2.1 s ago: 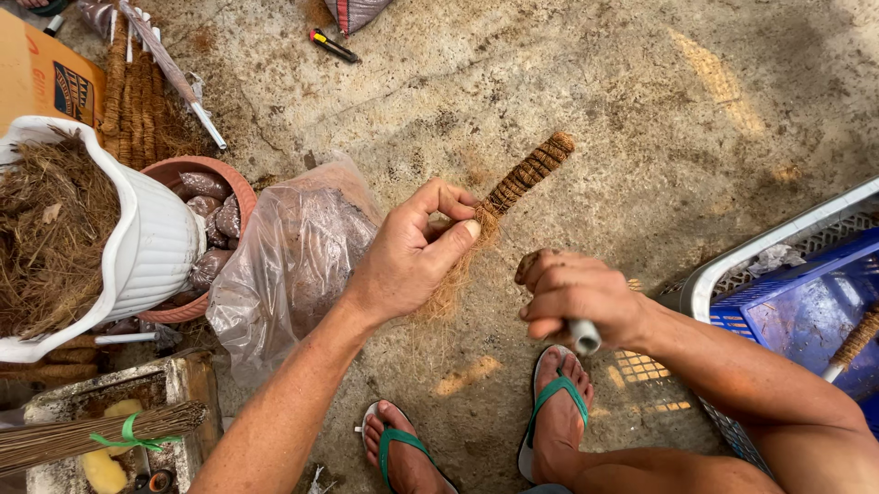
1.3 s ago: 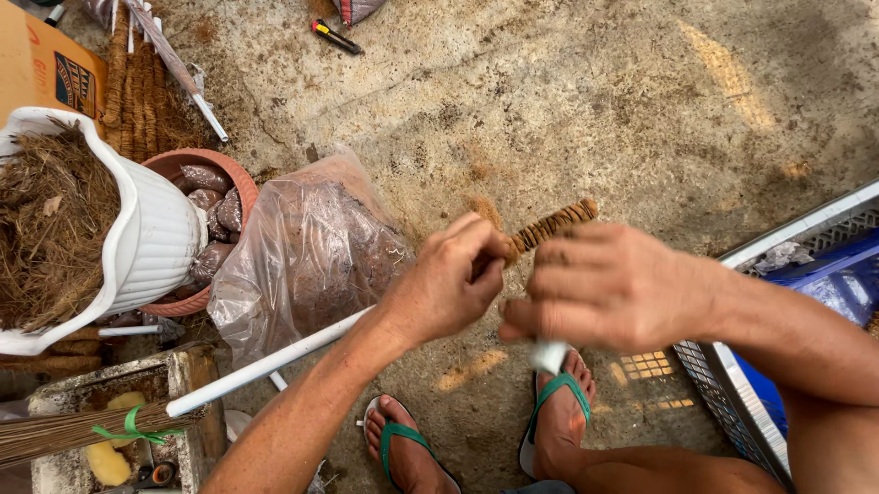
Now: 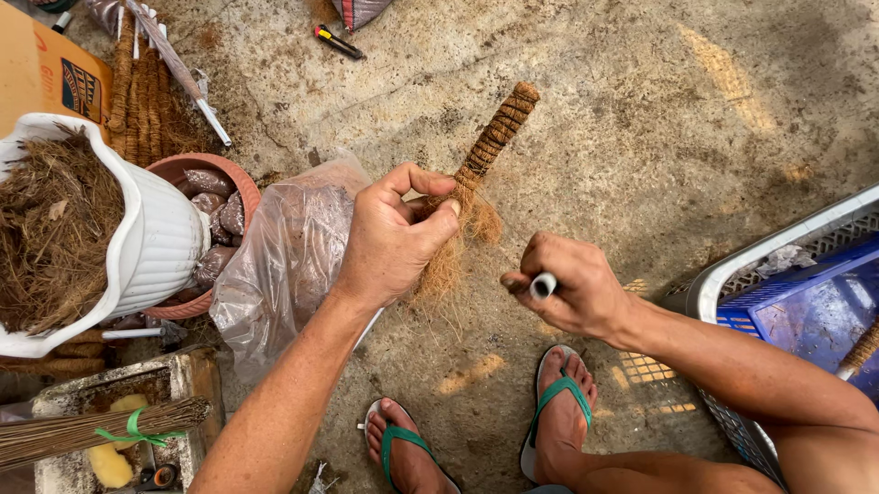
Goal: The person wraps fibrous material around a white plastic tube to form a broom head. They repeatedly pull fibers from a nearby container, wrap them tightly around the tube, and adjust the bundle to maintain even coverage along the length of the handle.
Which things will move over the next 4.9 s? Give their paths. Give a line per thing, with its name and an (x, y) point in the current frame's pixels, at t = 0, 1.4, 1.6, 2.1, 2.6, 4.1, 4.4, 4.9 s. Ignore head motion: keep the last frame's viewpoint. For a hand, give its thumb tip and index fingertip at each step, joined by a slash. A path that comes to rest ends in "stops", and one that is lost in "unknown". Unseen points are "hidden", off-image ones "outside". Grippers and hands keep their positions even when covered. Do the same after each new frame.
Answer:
white tube wrapped in coconut fiber: (464, 189) (513, 250) (478, 215) (399, 227) (408, 249) (465, 257) (462, 267) (432, 278)
short gray pipe spool of black thread: (544, 285) (541, 202) (550, 226) (542, 221) (520, 241) (544, 252) (535, 262) (541, 269)
left hand: (453, 208)/(449, 197) (500, 273)/(497, 269) (463, 238)/(454, 231) (406, 253)/(383, 245) (405, 294)/(368, 295) (436, 302)/(459, 232) (439, 318)/(488, 277) (408, 309)/(454, 296)
right hand: (504, 285)/(530, 282) (538, 220)/(521, 227) (544, 234)/(531, 246) (519, 233)/(487, 207) (476, 270)/(459, 238) (491, 273)/(493, 246) (486, 287)/(485, 255) (483, 283)/(469, 236)

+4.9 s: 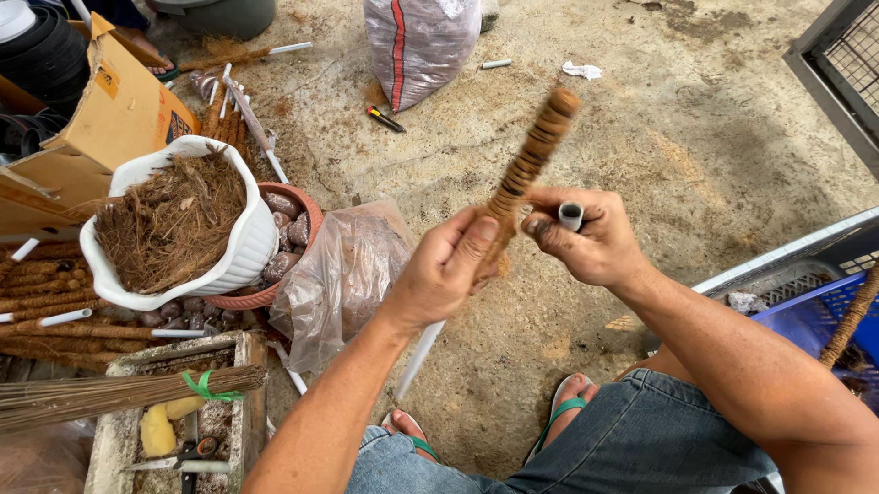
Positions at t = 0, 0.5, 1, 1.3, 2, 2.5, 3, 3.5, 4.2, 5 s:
white tube wrapped in coconut fiber: (500, 214) (460, 201) (482, 225) (490, 231) (452, 193) (464, 218) (445, 274) (486, 279) (422, 190) (445, 237)
short gray pipe spool of black thread: (570, 218) (600, 191) (611, 176) (611, 169) (546, 271) (519, 312) (551, 252) (557, 208) (538, 229) (511, 327)
left hand: (489, 225)/(509, 237) (447, 209)/(473, 218) (463, 229)/(490, 205) (472, 238)/(512, 225) (451, 204)/(467, 200) (483, 229)/(467, 210) (511, 280)/(499, 268) (531, 303)/(521, 277) (430, 200)/(441, 185) (475, 241)/(471, 224)
right hand: (530, 226)/(518, 200) (574, 194)/(571, 213) (575, 169)/(576, 192) (575, 159)/(573, 185) (507, 252)/(540, 256) (522, 306)/(519, 285) (535, 276)/(545, 257) (553, 256)/(562, 237) (520, 240)/(528, 249) (512, 302)/(521, 292)

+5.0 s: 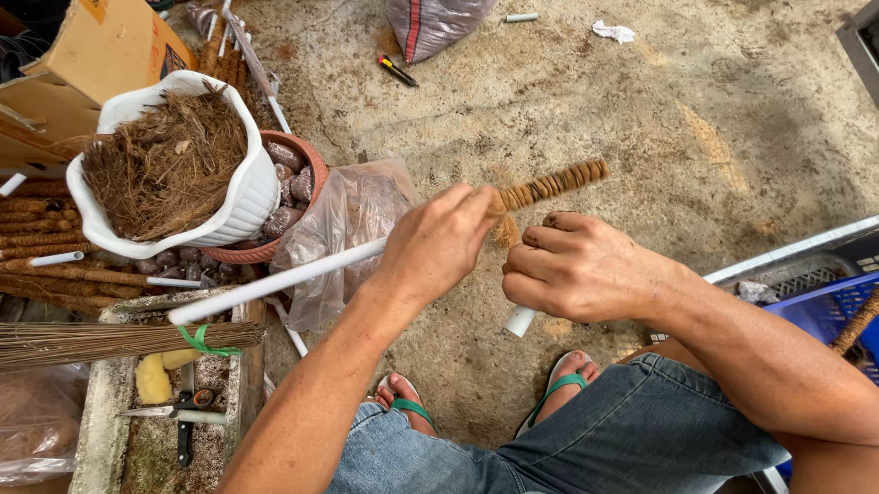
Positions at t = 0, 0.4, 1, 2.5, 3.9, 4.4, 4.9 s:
white tube wrapped in coconut fiber: (460, 215) (458, 248) (500, 250) (507, 206) (457, 195) (454, 240) (471, 272)
short gray pipe spool of black thread: (523, 316) (577, 242) (589, 179) (578, 200) (517, 296) (559, 270) (585, 206)
left hand: (492, 222)/(489, 204) (518, 261)/(516, 256) (537, 266)/(519, 238) (501, 216)/(490, 204) (481, 195)/(465, 186) (496, 234)/(494, 235) (549, 305)/(530, 286)
right hand: (525, 290)/(538, 280) (547, 262)/(569, 245) (570, 216)/(576, 210) (530, 210)/(534, 197) (507, 292)/(514, 272) (537, 271)/(546, 259) (566, 247)/(591, 237)

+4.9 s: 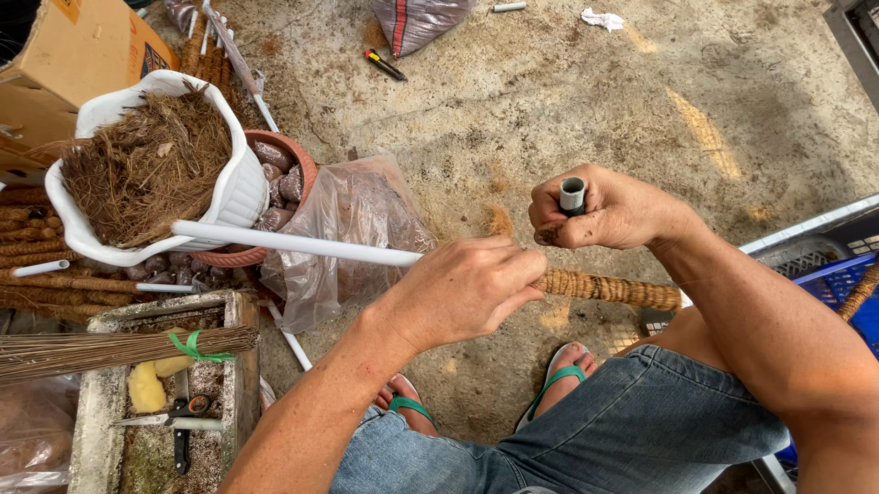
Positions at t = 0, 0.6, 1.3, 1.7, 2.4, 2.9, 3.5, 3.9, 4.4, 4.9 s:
white tube wrapped in coconut fiber: (460, 268) (460, 193) (427, 187) (447, 248) (489, 227) (439, 170) (430, 200) (425, 227) (452, 264) (473, 185)
short gray pipe spool of black thread: (573, 196) (553, 181) (503, 307) (559, 263) (566, 167) (537, 229) (519, 287) (524, 296) (581, 199) (573, 158)
left hand: (539, 298)/(520, 279) (473, 203)/(456, 183) (446, 187)/(441, 181) (496, 243)/(500, 245) (512, 238)/(500, 234) (450, 180)/(433, 161) (461, 197)/(452, 190) (476, 217)/(473, 219) (524, 288)/(516, 281) (488, 196)/(469, 185)
right hand: (555, 238)/(580, 228) (538, 193)/(539, 211) (506, 304)/(513, 281) (536, 258)/(546, 246) (536, 196)/(551, 195) (507, 234)/(530, 226) (510, 283)/(513, 264) (517, 292)/(522, 273) (545, 247)/(571, 225) (547, 192)/(561, 190)

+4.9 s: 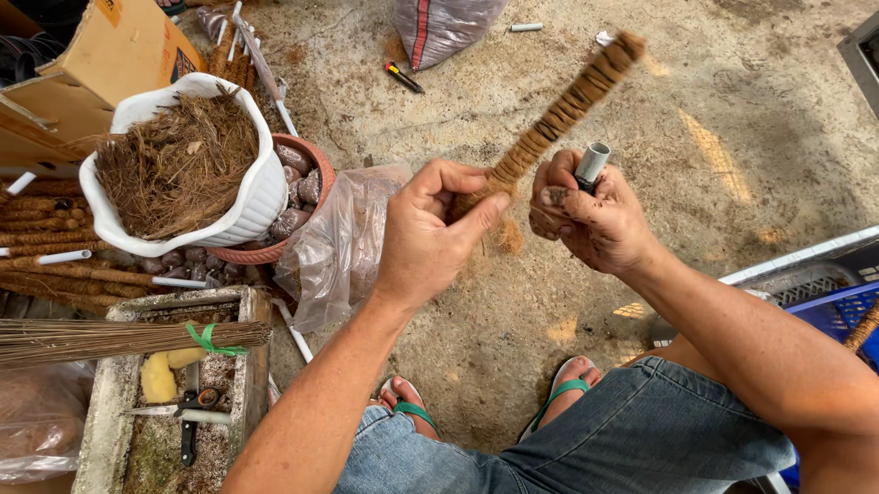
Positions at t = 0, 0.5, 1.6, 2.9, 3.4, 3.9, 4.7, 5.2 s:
white tube wrapped in coconut fiber: (492, 189) (493, 185) (523, 186) (492, 184) (464, 192) (462, 196) (453, 202) (457, 237)
short gray pipe spool of black thread: (589, 167) (592, 187) (601, 192) (570, 217) (531, 241) (533, 248) (527, 272) (558, 254)
left hand: (505, 200)/(487, 189) (514, 190)/(488, 184) (524, 205)/(538, 181) (508, 197)/(495, 174) (486, 195)/(474, 170) (485, 197)/(475, 175) (483, 205)/(485, 186) (499, 244)/(503, 248)
right hand: (563, 199)/(576, 197) (549, 172)/(532, 154) (540, 189)/(539, 167) (530, 211)/(526, 185) (522, 244)/(507, 198) (519, 240)/(517, 211) (521, 258)/(505, 223) (534, 245)/(527, 230)

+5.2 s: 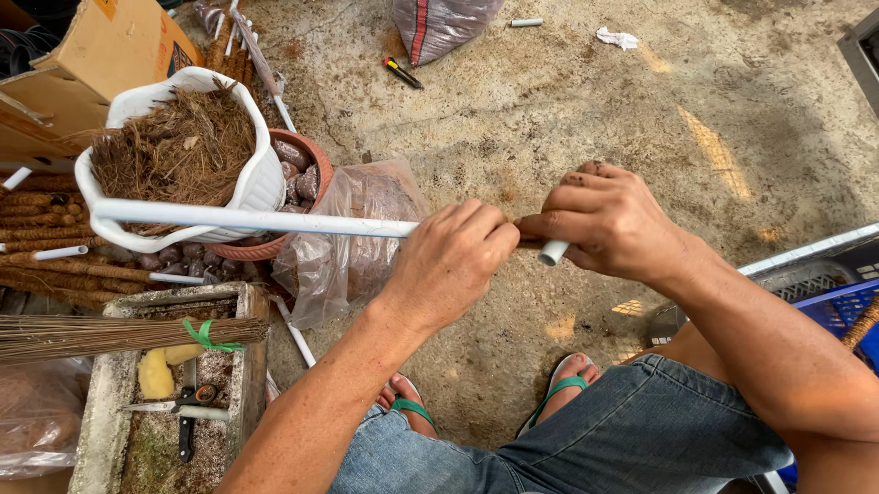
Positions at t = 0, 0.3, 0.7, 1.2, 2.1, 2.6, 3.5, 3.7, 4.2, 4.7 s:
white tube wrapped in coconut fiber: (453, 233) (468, 248) (504, 225) (476, 179) (476, 188) (469, 190) (449, 208) (443, 225) (458, 252) (518, 245)
short gray pipe spool of black thread: (555, 250) (576, 220) (567, 178) (558, 192) (547, 219) (529, 236) (511, 288) (526, 291) (567, 224) (570, 192)
left hand: (495, 240)/(499, 244) (520, 276)/(517, 266) (520, 248)/(512, 226) (477, 188)/(475, 168) (493, 202)/(496, 182) (494, 199)/(493, 175) (476, 210)/(472, 198) (480, 218)/(483, 222) (502, 277)/(515, 262) (529, 267)/(518, 249)
right hand: (530, 241)/(524, 226) (552, 252)/(541, 238) (574, 210)/(543, 209) (540, 206)/(524, 186) (528, 220)/(513, 183) (515, 243)/(498, 191) (514, 291)/(516, 268) (540, 281)/(532, 266) (548, 261)/(564, 244) (570, 222)/(564, 218)

